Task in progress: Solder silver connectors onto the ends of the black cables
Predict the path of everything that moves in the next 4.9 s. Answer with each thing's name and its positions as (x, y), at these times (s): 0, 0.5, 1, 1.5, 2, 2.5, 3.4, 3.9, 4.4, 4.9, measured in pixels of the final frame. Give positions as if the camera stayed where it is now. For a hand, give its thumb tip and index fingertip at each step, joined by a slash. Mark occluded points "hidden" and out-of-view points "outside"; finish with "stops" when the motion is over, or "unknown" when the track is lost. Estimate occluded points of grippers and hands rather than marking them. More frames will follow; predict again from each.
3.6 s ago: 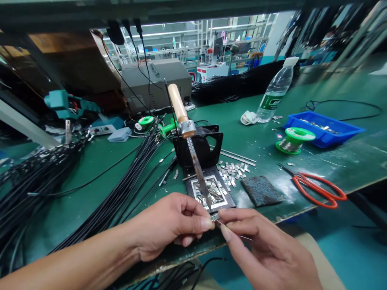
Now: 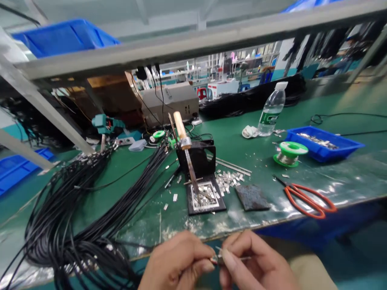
black cable: (134, 245) (142, 239) (143, 237) (143, 237) (144, 235) (139, 234) (141, 226) stops
small silver connector: (218, 259) (213, 252) (213, 253) (211, 246) (211, 235) (208, 224) (205, 213) stops
short piece of solder wire: hidden (236, 259) (235, 260) (235, 250) (232, 243) (226, 232) (221, 224) stops
left hand: (206, 261)/(213, 259) (208, 261)/(206, 246) (203, 252)/(209, 255) (198, 245)/(204, 242) (199, 235)/(206, 235) (200, 225)/(207, 224) (196, 211)/(203, 215) (195, 209)/(202, 212) (194, 208)/(201, 211) (194, 208)/(201, 209)

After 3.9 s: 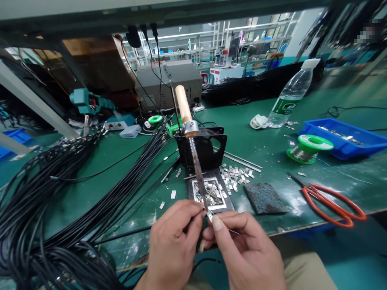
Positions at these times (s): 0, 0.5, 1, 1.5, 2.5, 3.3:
black cable: (128, 233) (129, 234) (128, 234) (127, 234) (126, 235) (125, 243)
small silver connector: (210, 216) (210, 216) (209, 216) (210, 216) (215, 222) (220, 238)
short piece of solder wire: (231, 230) (231, 230) (230, 230) (230, 230) (238, 236) (246, 248)
left hand: (198, 211)/(207, 216) (197, 211)/(206, 214) (197, 211)/(206, 212) (199, 212)/(207, 214) (202, 220)/(210, 222) (202, 238)/(209, 244)
right hand: (215, 221)/(214, 231) (212, 219)/(212, 229) (214, 219)/(213, 229) (214, 220)/(213, 230) (219, 223)/(220, 236) (227, 236)/(227, 247)

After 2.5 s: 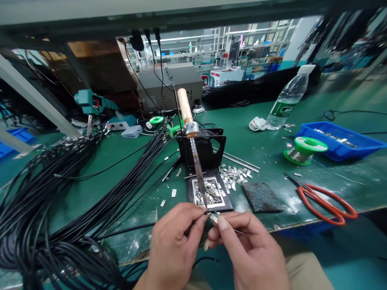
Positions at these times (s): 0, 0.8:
small silver connector: (213, 217) (218, 233)
short piece of solder wire: (235, 230) (243, 241)
left hand: (201, 216)/(209, 218) (201, 233)/(208, 237)
right hand: (218, 218)/(219, 231) (225, 230)/(225, 241)

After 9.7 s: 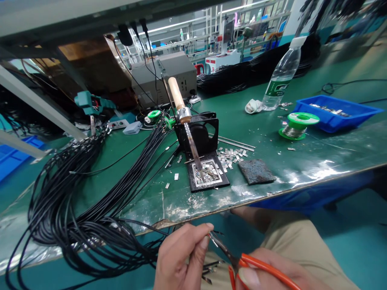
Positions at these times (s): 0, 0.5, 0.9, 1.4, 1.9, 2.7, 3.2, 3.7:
small silver connector: (212, 236) (212, 229) (215, 228) (210, 235) (208, 228) (207, 219) stops
orange-handled scissors: hidden hidden hidden (236, 240) (227, 240) (234, 247) (245, 253) (244, 249)
left hand: (204, 238)/(213, 229) (204, 236)/(208, 226) (203, 232)/(207, 230) (199, 237)/(202, 234) (199, 236)/(207, 232) (199, 229)/(205, 229) stops

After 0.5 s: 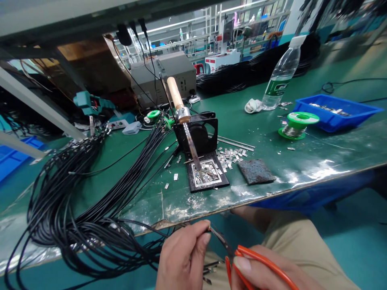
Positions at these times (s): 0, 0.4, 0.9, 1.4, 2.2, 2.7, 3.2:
small silver connector: (211, 230) (215, 229) (209, 235) (207, 228) (207, 220) stops
orange-handled scissors: hidden hidden (235, 240) (226, 240) (234, 248) (244, 253) (243, 250)
left hand: (203, 236)/(208, 227) (202, 232)/(207, 230) (198, 237)/(201, 234) (198, 237)/(206, 232) (198, 230)/(205, 229) stops

